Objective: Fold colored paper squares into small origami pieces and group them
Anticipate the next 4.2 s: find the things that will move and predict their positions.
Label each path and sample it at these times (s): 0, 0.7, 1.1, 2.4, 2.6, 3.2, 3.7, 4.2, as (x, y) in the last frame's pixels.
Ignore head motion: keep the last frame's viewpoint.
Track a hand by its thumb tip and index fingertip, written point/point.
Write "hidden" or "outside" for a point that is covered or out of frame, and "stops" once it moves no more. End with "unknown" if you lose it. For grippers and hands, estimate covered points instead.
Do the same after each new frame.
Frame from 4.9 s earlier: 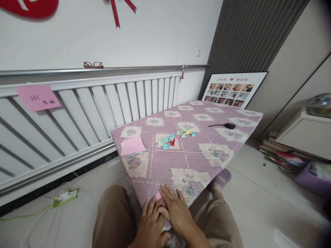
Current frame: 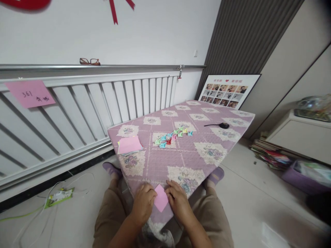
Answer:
left hand: (153, 195)/(157, 197) (154, 207)/(158, 196) (153, 203)/(157, 198) (152, 195)/(152, 198) (152, 193)/(152, 197) (152, 192)/(151, 195) (150, 192)/(151, 190) (152, 193)/(159, 187)
right hand: (170, 195)/(165, 194) (169, 208)/(161, 198) (167, 204)/(160, 199) (165, 193)/(166, 197) (165, 191)/(167, 197) (164, 189)/(168, 195) (165, 189)/(168, 194) (168, 189)/(166, 190)

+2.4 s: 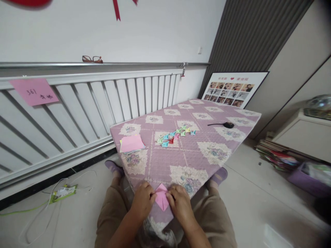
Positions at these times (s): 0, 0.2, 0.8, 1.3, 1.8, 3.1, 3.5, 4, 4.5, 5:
left hand: (154, 194)/(154, 197) (154, 192)/(154, 196) (154, 191)/(153, 194) (153, 191)/(154, 189) (155, 192)/(161, 186) (157, 201)/(160, 198) (157, 196)/(160, 197) (155, 191)/(156, 191) (154, 192)/(157, 195) (155, 195)/(159, 193)
right hand: (168, 192)/(169, 197) (167, 190)/(169, 197) (166, 189)/(170, 195) (167, 189)/(171, 193) (171, 188)/(169, 189) (169, 199)/(162, 195) (168, 199)/(163, 195) (163, 192)/(164, 194) (162, 187)/(165, 189) (165, 185)/(165, 186)

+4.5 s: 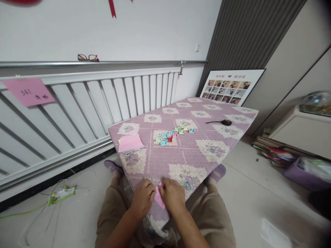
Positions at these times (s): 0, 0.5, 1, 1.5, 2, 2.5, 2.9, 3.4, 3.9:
folded pink paper: (159, 196) (161, 196) (161, 195) (161, 194) (161, 192) (161, 191) (160, 189) (163, 196) (162, 198)
left hand: (154, 190)/(157, 194) (154, 194)/(159, 191) (156, 203)/(159, 190) (156, 199)/(158, 190) (156, 201)/(158, 192) (155, 195)/(159, 191) (154, 190)/(159, 191) (156, 193)/(156, 197) (156, 192)/(157, 195)
right hand: (162, 186)/(164, 187) (164, 183)/(165, 184) (167, 207)/(162, 190) (168, 207)/(162, 192) (165, 199)/(162, 192) (168, 199)/(162, 191) (166, 192)/(162, 190) (168, 193)/(165, 195) (169, 193)/(168, 196)

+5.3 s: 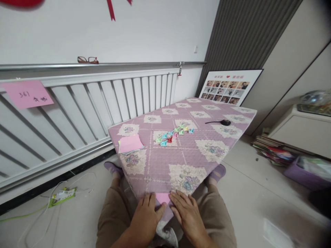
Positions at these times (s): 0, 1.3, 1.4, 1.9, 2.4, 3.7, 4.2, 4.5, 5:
folded pink paper: (163, 198) (161, 201) (160, 200) (158, 200) (159, 206) (159, 212) (159, 208) (159, 208) (160, 211)
left hand: (158, 213)/(165, 203) (153, 219)/(160, 207) (152, 215)/(154, 197) (157, 202)/(158, 206) (156, 204)/(153, 211) (154, 211)/(152, 214) (153, 204)/(151, 212) (154, 206)/(154, 215) (154, 208)/(154, 215)
right hand: (173, 205)/(168, 196) (164, 198)/(168, 201) (162, 198)/(169, 202) (159, 199)/(168, 207) (165, 198)/(164, 205) (168, 220)/(156, 217) (165, 220)/(157, 216) (164, 217)/(162, 219) (162, 220)/(159, 217)

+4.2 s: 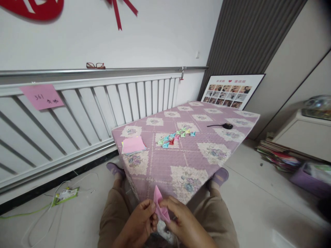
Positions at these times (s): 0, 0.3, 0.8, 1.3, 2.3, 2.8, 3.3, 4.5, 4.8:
folded pink paper: (161, 206) (162, 206) (162, 209) (160, 208) (163, 217) (165, 221) (162, 212) (160, 202) (162, 210)
left hand: (156, 202)/(154, 210) (157, 203)/(156, 213) (157, 205)/(156, 213) (157, 203)/(157, 215) (160, 211)/(157, 214) (161, 214)/(158, 217) (159, 214)/(158, 216) (163, 207)/(164, 206) (162, 212)/(162, 215)
right hand: (167, 218)/(159, 214) (166, 215)/(164, 216) (164, 218)/(161, 214) (163, 215)/(164, 218) (161, 228)/(160, 227) (162, 239)/(162, 235) (162, 219)/(163, 220) (163, 203)/(166, 200) (162, 200)/(163, 205)

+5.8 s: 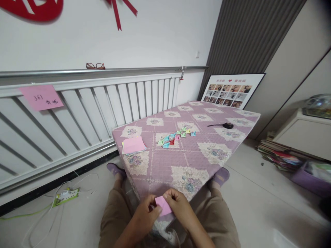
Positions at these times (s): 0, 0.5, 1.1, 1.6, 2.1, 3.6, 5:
folded pink paper: (163, 205) (162, 200) stops
left hand: (159, 208)/(161, 204) (157, 196)/(159, 198) (157, 198)/(161, 200) (157, 207)/(162, 201) (158, 200)/(163, 201) (156, 201)/(159, 201) (157, 208)/(162, 202)
right hand: (163, 193)/(166, 201) (163, 191)/(162, 192) (167, 205)/(161, 199) (166, 205)/(161, 199) (166, 201)/(162, 199) (165, 201)/(162, 189) (172, 205)/(163, 201)

